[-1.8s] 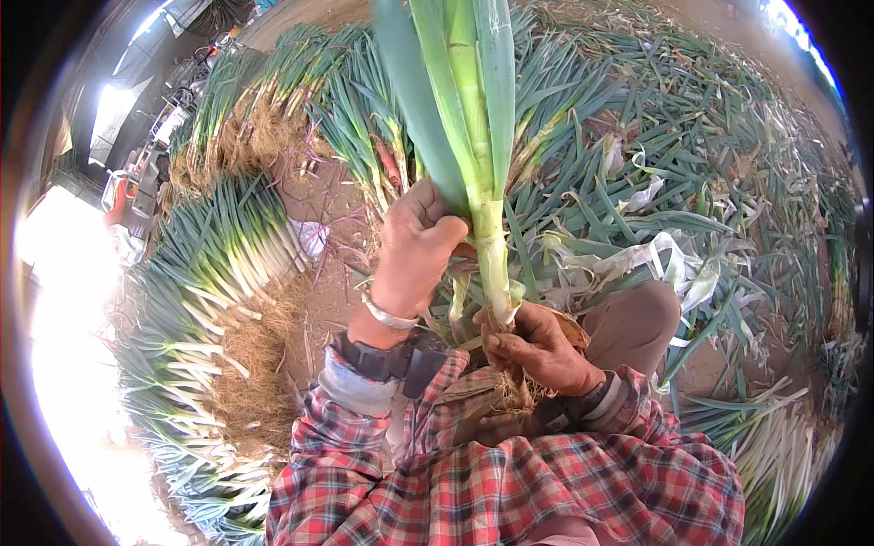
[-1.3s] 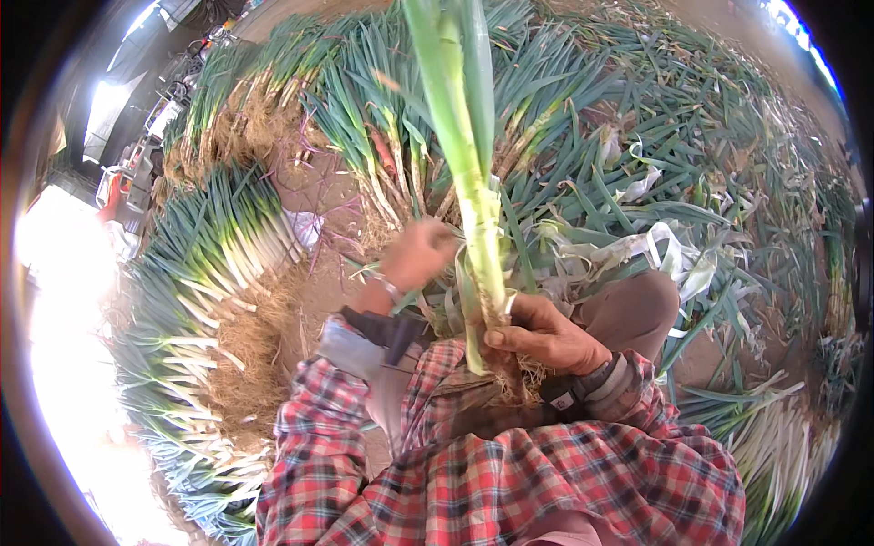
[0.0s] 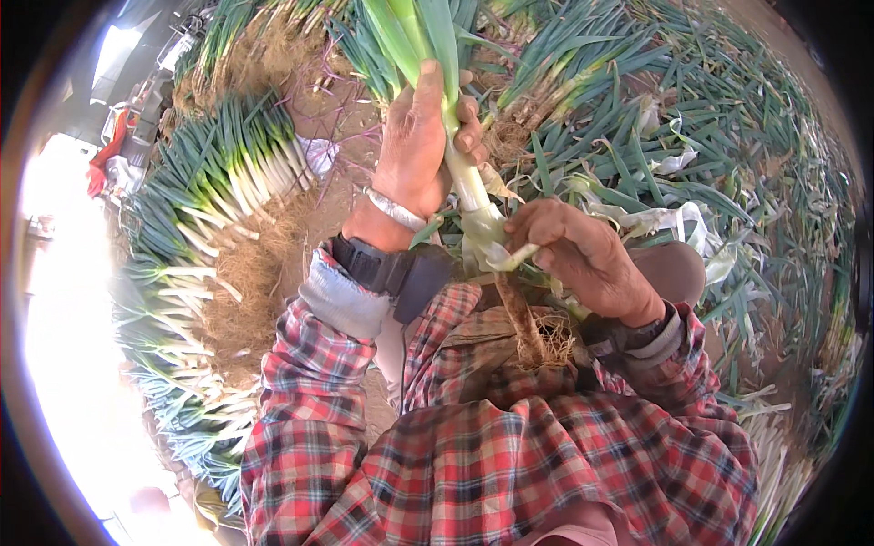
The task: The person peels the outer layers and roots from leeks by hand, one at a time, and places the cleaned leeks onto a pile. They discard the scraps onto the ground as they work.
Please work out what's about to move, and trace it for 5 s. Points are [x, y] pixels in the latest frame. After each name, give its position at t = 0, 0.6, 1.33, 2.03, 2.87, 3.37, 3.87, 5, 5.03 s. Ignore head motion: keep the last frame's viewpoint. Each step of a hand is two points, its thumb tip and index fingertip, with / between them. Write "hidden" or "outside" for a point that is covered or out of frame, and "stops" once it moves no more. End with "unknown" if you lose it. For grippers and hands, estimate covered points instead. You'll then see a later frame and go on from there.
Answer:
leek with long white stalk: [453, 143] [239, 135] [227, 143] [378, 176] [229, 174] [238, 156] [228, 209] [255, 240] [255, 240]
left hand: [420, 60]/[461, 79] [168, 86]/[209, 64] [154, 114]/[184, 93] [254, 60]/[345, 45] [158, 172]/[180, 162] [183, 149]/[198, 133] [176, 199]/[183, 187] [170, 225]/[194, 213] [172, 224]/[195, 212]
right hand: [532, 250]/[530, 244] [551, 178]/[547, 120] [654, 244]/[656, 235] [442, 216]/[441, 208] [657, 190]/[664, 160] [465, 232]/[449, 241] [460, 248]/[462, 235] [464, 279]/[471, 265] [464, 279]/[471, 267]

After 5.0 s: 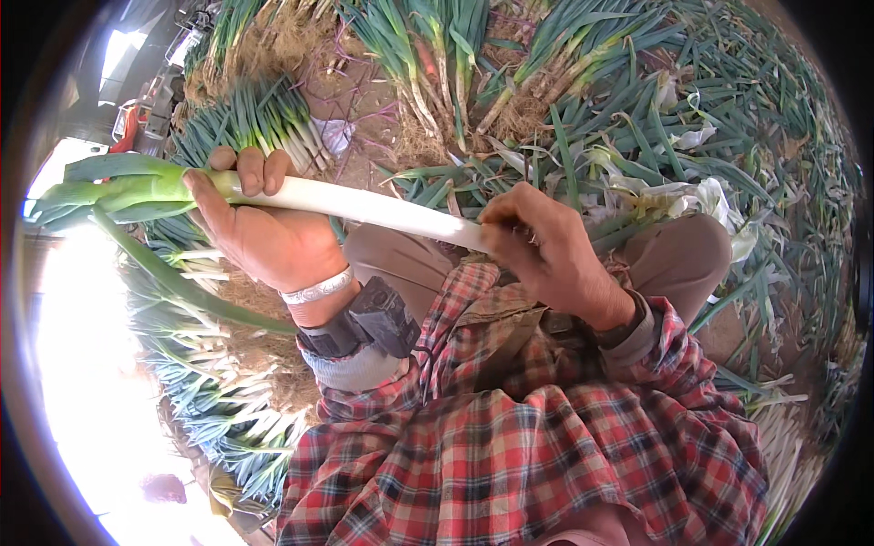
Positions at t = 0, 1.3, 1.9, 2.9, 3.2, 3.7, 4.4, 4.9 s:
leek with long white stalk: [266, 191] [296, 166] [415, 146] [237, 349] hidden hidden hidden hidden
left hand: [182, 181]/[206, 169] [236, 169]/[245, 158] [246, 168]/[282, 112] [161, 400]/[151, 401] [271, 456]/[268, 447] [308, 143]/[317, 138] [484, 137]/[474, 136] [489, 176]/[481, 180]
right hand: [486, 238]/[493, 224] [538, 213]/[530, 181] [641, 258]/[640, 238] [391, 296]/[371, 271] [269, 350]/[244, 331] [530, 137]/[531, 144] [526, 101]/[527, 108] [510, 94]/[501, 100]

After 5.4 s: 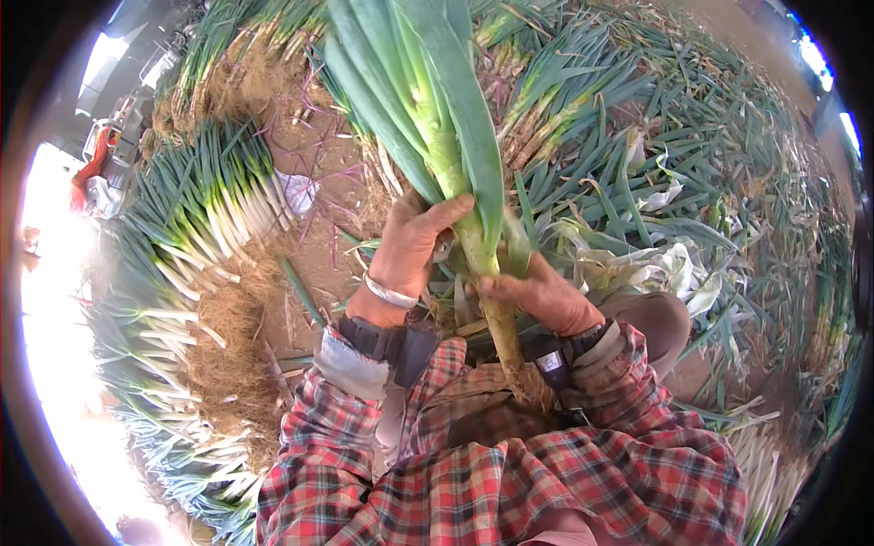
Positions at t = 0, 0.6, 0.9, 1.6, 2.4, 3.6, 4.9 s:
thick leek with broad leaves: [472, 235] [516, 257] [510, 238] [538, 232] [525, 245] [529, 287] [362, 305]
left hand: [457, 197]/[456, 181] [514, 219]/[503, 210] [515, 205]/[496, 206] [511, 224]/[522, 204] [468, 291]/[470, 257] [505, 167]/[518, 144] [178, 245]/[268, 107]
right hand: [478, 274]/[459, 248] [506, 272]/[496, 239] [594, 274]/[589, 253] [529, 355]/[535, 343] [543, 398]/[528, 362] [542, 329]/[558, 310] [447, 316]/[457, 301]

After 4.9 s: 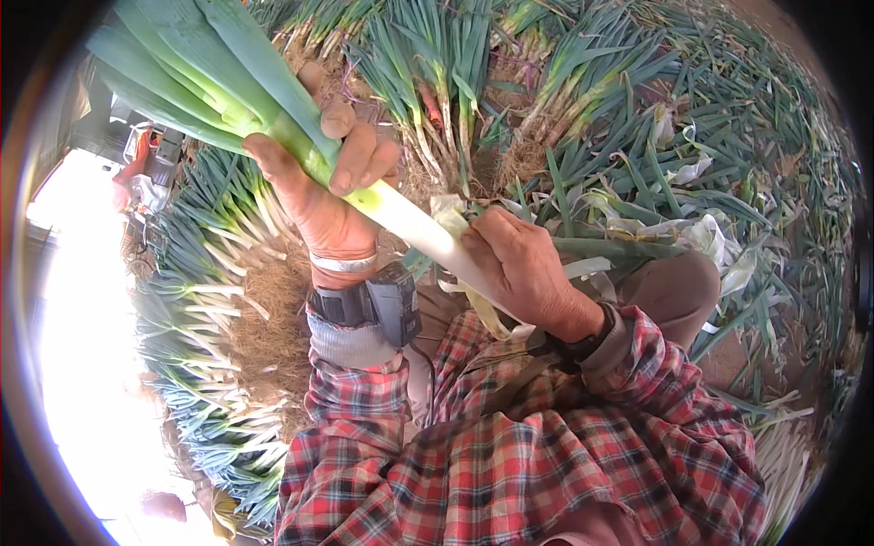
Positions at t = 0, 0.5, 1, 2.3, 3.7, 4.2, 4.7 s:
thick leek with broad leaves: [369, 198] [306, 174] [331, 170] [264, 195] [265, 227] [263, 223] [308, 244]
left hand: [236, 152]/[305, 63] [205, 131]/[256, 92] [231, 159]/[261, 149] [166, 186]/[190, 171] [128, 249]/[152, 178] [130, 239]/[160, 173] [182, 233]/[218, 223]
right hand: [458, 245]/[468, 232] [582, 222]/[573, 223] [462, 186]/[464, 144] [546, 223]/[557, 196] [524, 247]/[524, 233] [525, 262]/[532, 236] [539, 246]/[547, 235]

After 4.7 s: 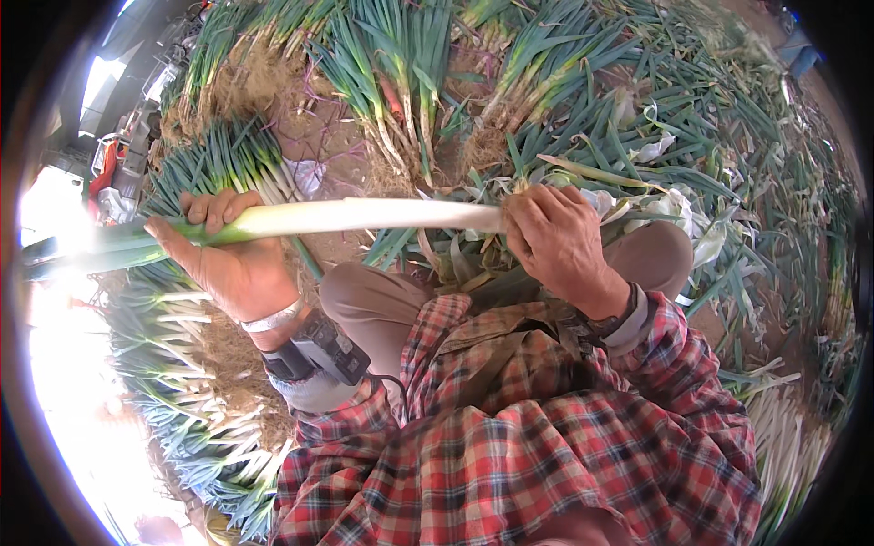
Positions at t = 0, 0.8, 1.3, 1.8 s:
thick leek with broad leaves: [266, 222] [284, 228] [295, 240] [248, 230]
left hand: [145, 222]/[179, 209] [150, 236]/[193, 206] [148, 264]/[195, 200] [130, 250]/[160, 195]
right hand: [501, 219]/[507, 206] [500, 230]/[503, 213] [503, 230]/[505, 216] [602, 213]/[600, 212]

